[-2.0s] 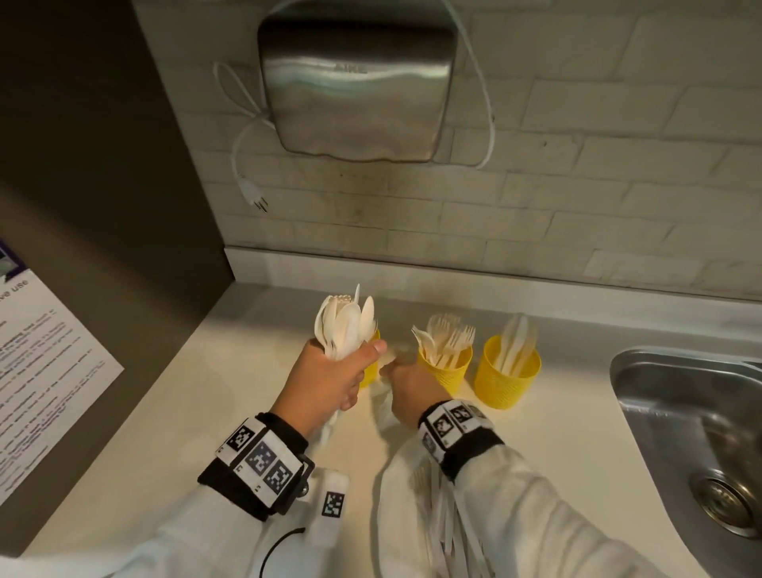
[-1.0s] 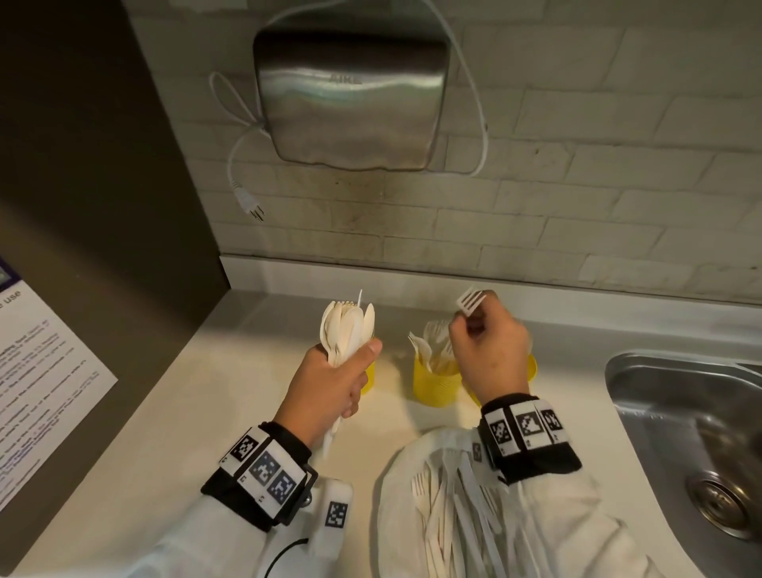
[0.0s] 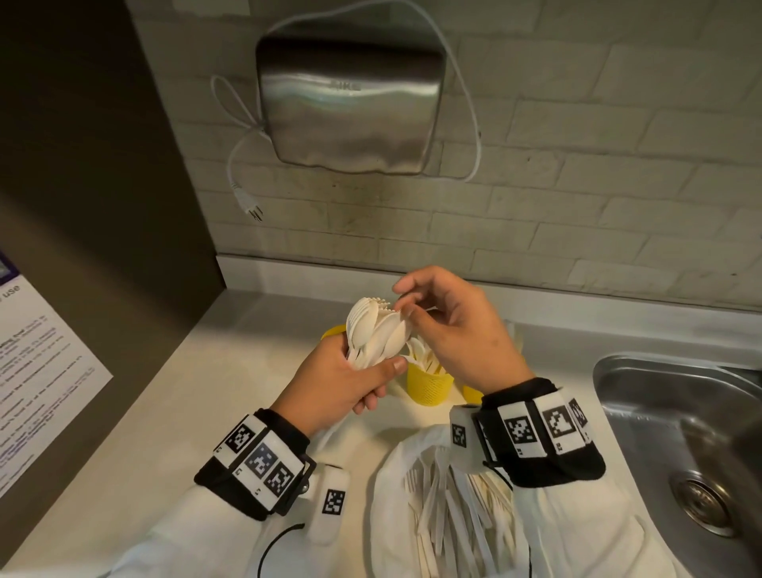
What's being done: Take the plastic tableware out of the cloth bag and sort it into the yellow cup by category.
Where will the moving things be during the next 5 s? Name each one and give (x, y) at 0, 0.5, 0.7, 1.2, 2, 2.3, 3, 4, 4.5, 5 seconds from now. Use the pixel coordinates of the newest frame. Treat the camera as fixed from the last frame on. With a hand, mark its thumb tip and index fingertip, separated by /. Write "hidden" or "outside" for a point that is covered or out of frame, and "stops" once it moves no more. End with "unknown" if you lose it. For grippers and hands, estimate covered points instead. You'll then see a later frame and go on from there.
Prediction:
bundle of white plastic cutlery, mostly spoons: (374, 337) (378, 346) (381, 358) (384, 360) (388, 359) (388, 359) (397, 340) (372, 311) (380, 318) (364, 319)
bunch of white plastic forks: hidden hidden hidden hidden (406, 317) (401, 317) (427, 292) (408, 305) (438, 291) (481, 310)
left hand: (402, 360)/(389, 372) (405, 379)/(391, 368) (407, 392)/(393, 374) (406, 396)/(394, 382) (410, 396)/(410, 372) (409, 398)/(408, 376) (417, 379)/(409, 367) (380, 333)/(367, 321) (383, 328)/(377, 328) (383, 330)/(374, 349)
right hand: (408, 307)/(399, 293) (392, 319)/(378, 307) (389, 332)/(379, 323) (399, 324)/(388, 332) (423, 291)/(410, 308) (413, 289)/(408, 309) (423, 284)/(405, 293) (373, 312)/(382, 314) (412, 290)/(407, 283) (482, 275)/(476, 269)

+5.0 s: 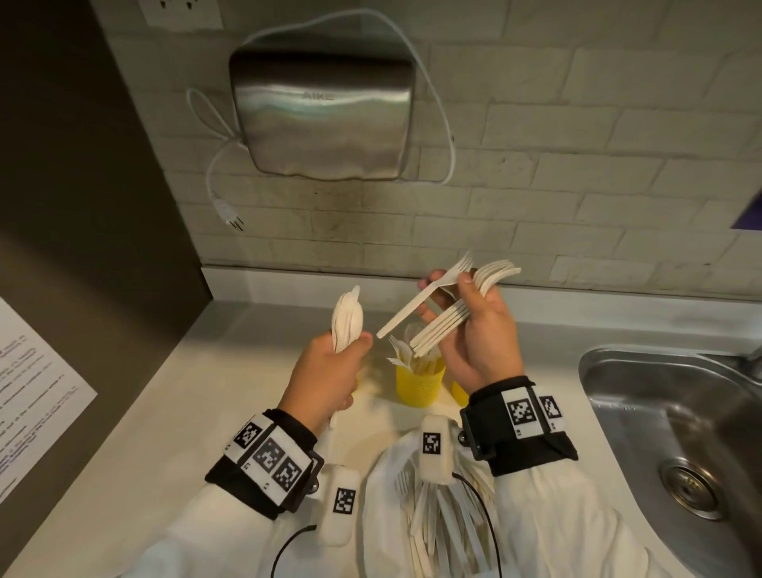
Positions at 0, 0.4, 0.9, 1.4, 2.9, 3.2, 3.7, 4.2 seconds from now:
bundle of white plastic cutlery, mostly spoons: (346, 324) (361, 332) (349, 330) (344, 328) (324, 335) (324, 333) (339, 339) (327, 336)
bunch of white plastic forks: (460, 310) (444, 323) (426, 329) (422, 317) (434, 342) (417, 352) stops
left hand: (366, 334)/(358, 353) (385, 339)/(389, 357) (378, 338)/(380, 350) (368, 331)/(371, 351) (368, 345)/(333, 366) (365, 341)/(333, 365) (370, 355)/(351, 367) (356, 350)/(327, 370)
right hand: (459, 276)/(454, 269) (446, 289)/(433, 285) (426, 293)/(409, 296) (419, 273)/(418, 288) (407, 341)/(423, 349) (401, 346)/(420, 312) (366, 303)/(351, 312) (397, 267)/(396, 271)

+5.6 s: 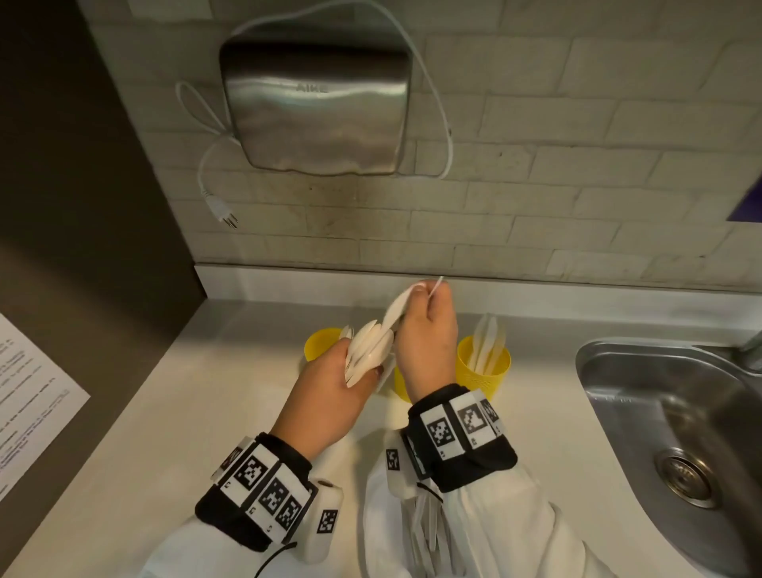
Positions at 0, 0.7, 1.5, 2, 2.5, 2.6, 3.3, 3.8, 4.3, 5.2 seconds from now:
bundle of white plastic cutlery, mostly spoons: (368, 352) (407, 329) (416, 319) (440, 322) (419, 329) (403, 323) (384, 303) (355, 342) (350, 338) (350, 338)
pair of white plastic knives: (408, 303) (488, 310) (526, 306) (492, 342) stops
left hand: (376, 363)/(374, 355) (440, 327)/(438, 325) (440, 323)/(437, 345) (462, 326)/(476, 342) (453, 342)/(456, 332) (432, 334)/(436, 335) (320, 326)/(326, 323) (338, 364)/(340, 364) (369, 374)/(363, 362) (448, 490)/(412, 493)
right hand: (419, 286)/(407, 299) (522, 272)/(502, 277) (538, 288)/(542, 301) (501, 312)/(512, 290) (441, 301)/(427, 297) (434, 304)/(411, 294) (406, 276)/(396, 270) (357, 315)/(349, 305) (399, 318)/(395, 325) (459, 495)/(473, 468)

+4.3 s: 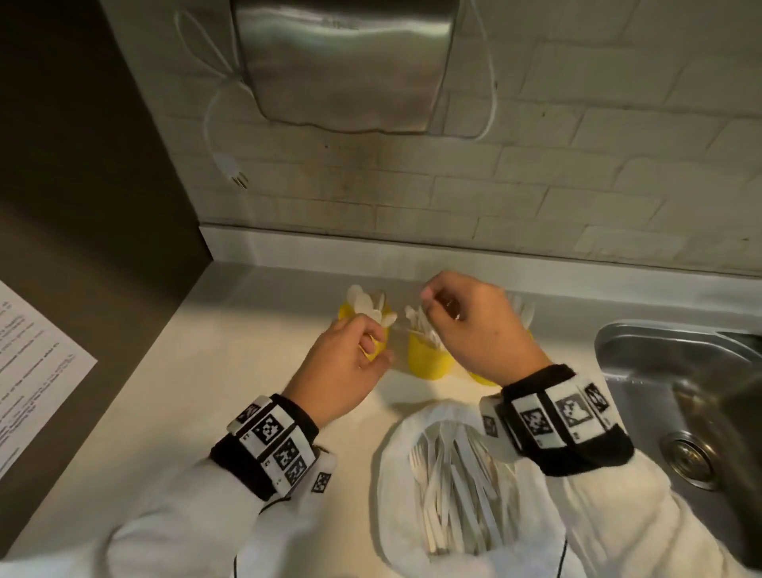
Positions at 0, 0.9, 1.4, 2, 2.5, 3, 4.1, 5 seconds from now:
bundle of white plastic forks and spoons: (460, 487) (460, 487) (448, 460) (447, 453) (451, 449) (450, 448) (449, 450) (460, 443)
left hand: (389, 353)/(383, 340) (462, 469)/(426, 470) (464, 476)/(415, 450) (454, 470)/(441, 474) (461, 479)/(448, 474) (479, 495)/(460, 462) (469, 476)/(443, 451) (478, 490)/(471, 449)
right hand: (426, 297)/(421, 304) (473, 475)/(488, 448) (476, 471)/(484, 427) (475, 462)/(492, 463) (474, 470)/(490, 471) (479, 458)/(486, 456) (483, 415)/(475, 440) (486, 394)/(464, 399)

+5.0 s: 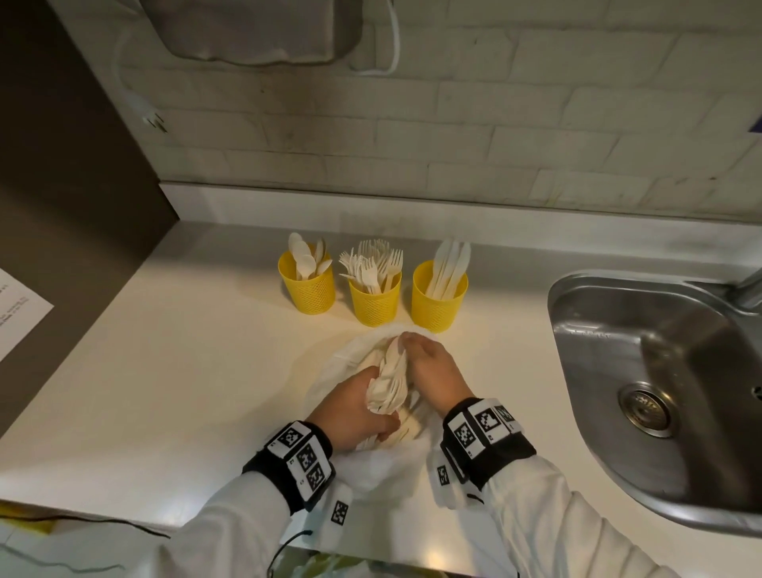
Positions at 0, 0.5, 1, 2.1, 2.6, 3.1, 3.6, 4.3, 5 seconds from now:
bundle of white plastic forks and spoons: (387, 381) (384, 381) (373, 305) (375, 274) (358, 254) (313, 235) (291, 232) (293, 240) (304, 243)
white plastic knife: hidden hidden hidden (353, 247) (327, 225) (298, 200) (282, 211) (311, 184) (344, 153)
left hand: (394, 421)/(388, 383) (395, 414)/(402, 378) (407, 315)/(386, 276) (416, 289)/(397, 259) (390, 276)/(394, 276) (348, 253)/(352, 253) (310, 253)/(310, 249) (301, 261)/(297, 226) (304, 268)/(297, 240)
right hand: (405, 333)/(390, 340) (386, 343)/(372, 341) (391, 326)/(363, 368) (398, 280)/(349, 285) (391, 269)/(366, 290) (358, 203)/(351, 193) (307, 171)/(297, 162) (274, 188)/(273, 190) (363, 119)/(349, 122)

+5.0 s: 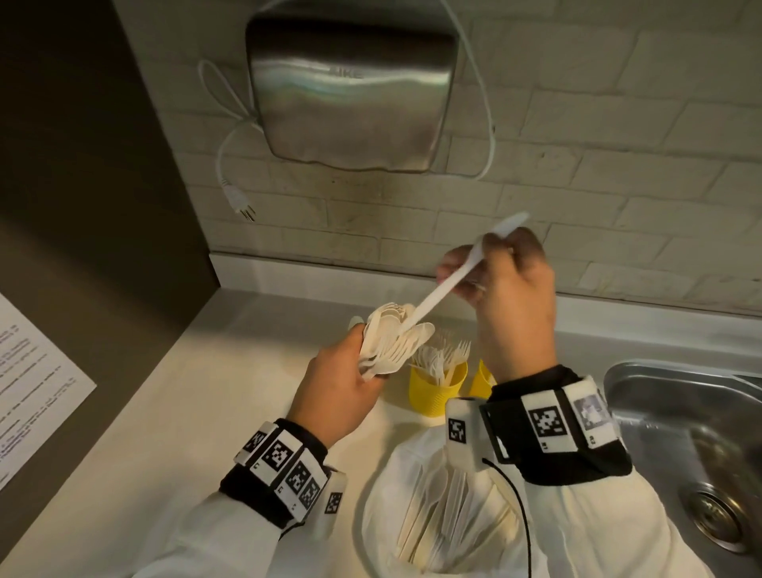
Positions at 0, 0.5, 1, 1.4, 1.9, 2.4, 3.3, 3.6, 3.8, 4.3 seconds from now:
bundle of white plastic forks and spoons: (391, 338) (389, 354) (393, 357) (395, 358) (385, 350) (390, 350) (346, 297) (354, 299) (359, 306) (343, 307)
white plastic knife: (467, 267) (413, 305) (414, 293) (427, 279) (452, 268) (495, 262) (432, 330) (414, 345) (404, 349) (391, 379)
white plastic fork: hidden hidden (386, 345) (400, 333) (407, 325) (438, 317) (380, 281) (383, 298) (386, 296) hidden
left hand: (391, 365)/(383, 335) (390, 370)/(381, 351) (390, 377)/(389, 351) (399, 384)/(392, 356) (414, 392)/(397, 347) (414, 405)/(400, 350) (403, 305)/(386, 309) (396, 315)/(380, 307) (387, 318)/(377, 318) (377, 314)/(367, 308)
right hand: (488, 238)/(477, 241) (387, 315)/(389, 324) (397, 306)/(399, 311) (410, 290)/(412, 298) (429, 264)/(427, 271) (468, 265)/(454, 259) (403, 334)/(394, 334) (383, 357)/(385, 363) (378, 366)/(386, 372) (363, 385)/(382, 388)

